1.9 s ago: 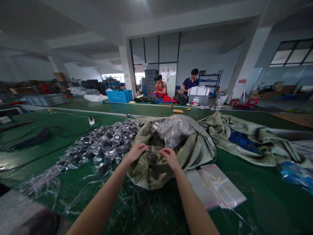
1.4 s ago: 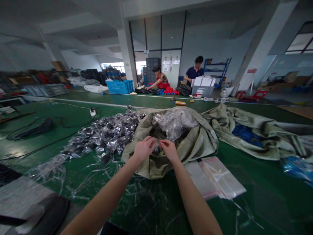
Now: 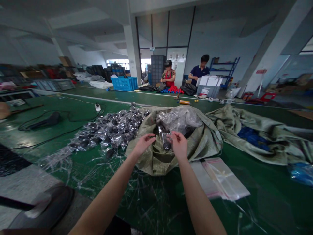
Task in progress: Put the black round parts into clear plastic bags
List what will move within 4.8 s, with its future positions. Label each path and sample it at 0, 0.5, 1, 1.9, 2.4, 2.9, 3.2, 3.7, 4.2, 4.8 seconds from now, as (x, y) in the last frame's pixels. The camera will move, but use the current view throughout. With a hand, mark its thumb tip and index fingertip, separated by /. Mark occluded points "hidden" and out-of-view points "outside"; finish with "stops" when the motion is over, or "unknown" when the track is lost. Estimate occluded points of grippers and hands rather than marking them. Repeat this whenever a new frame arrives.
left hand: (155, 138)/(154, 136) (157, 132)/(156, 136) (155, 130)/(154, 134) (156, 133)/(155, 137) (156, 135)/(156, 134) (158, 140)/(157, 142) (158, 140)/(156, 143) (153, 132)/(152, 140) (158, 141)/(156, 147) (159, 142)/(156, 146)

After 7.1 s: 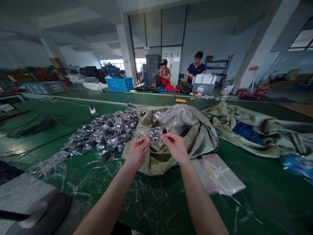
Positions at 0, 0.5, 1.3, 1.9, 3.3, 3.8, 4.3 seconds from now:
clear plastic bag with black round part: (153, 135) (153, 137) (156, 136) (143, 147) hidden hidden hidden
black round part: hidden hidden hidden hidden (164, 142) (165, 156) (163, 157)
left hand: (151, 139)/(148, 142) (153, 141)/(150, 143) (156, 138)/(152, 143) (139, 152)/(138, 156) (119, 140)/(121, 142) (162, 151)/(162, 155) (161, 158)/(162, 157)
right hand: (161, 137)/(160, 139) (158, 138)/(155, 133) (163, 135)/(157, 137) (145, 149)/(144, 152) (163, 145)/(163, 139) (165, 159)/(166, 151) (163, 161)/(164, 154)

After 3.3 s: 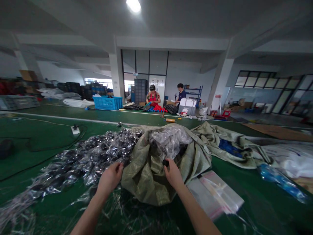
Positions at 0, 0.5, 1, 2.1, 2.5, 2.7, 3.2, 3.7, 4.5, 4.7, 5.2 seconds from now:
black round part: (166, 163) (169, 179) (167, 181) (161, 179) (163, 179) (163, 186) (164, 189) (163, 182) stops
clear plastic bag: hidden hidden hidden hidden hidden (198, 193) (203, 200) (179, 168) (167, 164) stops
left hand: (122, 166)/(122, 169) (166, 174)/(166, 179) (167, 182)/(166, 180) (163, 183)/(160, 175) (164, 182)/(162, 175) (164, 184)/(163, 179) (163, 186)/(163, 183) (173, 162)/(173, 163) (164, 162)/(163, 163) (161, 163)/(159, 164) (168, 160)/(161, 166)
right hand: (167, 167)/(165, 160) (171, 183)/(171, 173) (168, 186)/(168, 176) (169, 186)/(167, 179) (187, 185)/(189, 183) (197, 198)/(197, 198) (201, 192)/(204, 196) (176, 160)/(181, 159) (172, 156)/(172, 157) (172, 159)/(170, 156) (170, 162)/(170, 162)

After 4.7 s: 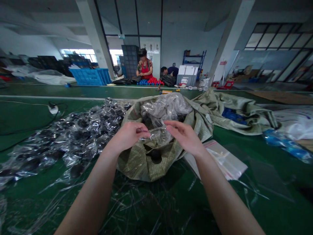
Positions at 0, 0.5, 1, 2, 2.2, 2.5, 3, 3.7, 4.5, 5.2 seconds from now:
black round part: (156, 155) (156, 155) (156, 155) (155, 142) (148, 136) (157, 130) (156, 134) (157, 136) stops
clear plastic bag: (157, 136) (160, 137) (159, 136) (145, 136) (146, 131) (150, 133) (151, 132) (153, 137) (156, 139) (157, 138)
left hand: (151, 134)/(149, 137) (160, 131)/(150, 138) (154, 134)/(149, 142) (137, 128)/(137, 131) (145, 134)/(145, 134) (147, 132)/(146, 134) (148, 130)/(147, 133) (151, 132)/(150, 136) (151, 131)/(149, 136) (152, 128)/(150, 134)
right hand: (166, 128)/(163, 125) (164, 132)/(163, 133) (165, 132)/(166, 136) (154, 150)/(152, 142) (149, 138)/(151, 134) (157, 132)/(159, 128) (154, 140)/(156, 131) (158, 141)/(156, 130) (155, 145)/(151, 132) (154, 143)/(152, 132)

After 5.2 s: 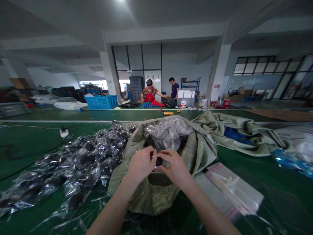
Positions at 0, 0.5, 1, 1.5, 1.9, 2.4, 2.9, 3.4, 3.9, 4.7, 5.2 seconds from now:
black round part: (159, 161) (160, 159) (160, 156) (161, 153) (161, 151) (164, 148) (168, 146) (164, 153) hidden hidden hidden
clear plastic bag: (160, 161) (158, 156) (157, 147) (159, 150) (161, 149) (162, 148) (165, 146) (162, 151) (150, 145) (147, 145) (148, 148)
left hand: (155, 151)/(153, 158) (155, 153)/(153, 158) (156, 152)/(155, 155) (157, 152)/(155, 156) (159, 153)/(156, 156) (160, 154)/(157, 157) (164, 157)/(163, 161) (163, 158)/(160, 159) (148, 150)/(149, 155) (141, 147)/(142, 150) (149, 152)/(145, 151)
right hand: (158, 167)/(156, 155) (162, 163)/(157, 152) (162, 159)/(158, 151) (164, 157)/(159, 149) (166, 155)/(164, 146) (166, 153)/(167, 144) (168, 151)/(170, 142) (167, 157)/(162, 148) (156, 148)/(150, 142) (150, 139)/(150, 135) (152, 147)/(150, 142)

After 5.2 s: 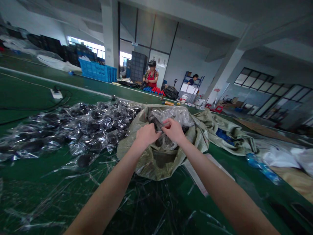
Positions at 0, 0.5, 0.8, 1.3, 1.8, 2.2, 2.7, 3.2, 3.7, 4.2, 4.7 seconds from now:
black round part: hidden (152, 144) (153, 144) (161, 148) (170, 145) (170, 148) (170, 148) (172, 142) (180, 141) (176, 136) (176, 135)
clear plastic bag: (159, 129) (160, 137) (159, 138) (162, 141) (168, 139) (171, 142) (170, 144) (172, 134) (180, 135) (178, 132) (176, 131)
left hand: (160, 133)/(155, 131) (160, 128)/(156, 131) (160, 127)/(155, 130) (158, 128)/(153, 135) (162, 127)/(158, 130) (172, 134)/(172, 132) (168, 133)/(169, 133) (149, 111)/(149, 114) (170, 129)/(168, 128) (174, 125)/(170, 130) (171, 124)/(168, 128)
right hand: (164, 129)/(163, 124) (169, 139)/(168, 137) (161, 145)/(163, 142) (173, 135)/(172, 137) (175, 133)/(173, 133) (174, 135)/(170, 133) (173, 136)/(170, 133) (183, 132)/(180, 130) (193, 129)/(190, 127) (193, 127)/(191, 125) (186, 129)/(183, 131)

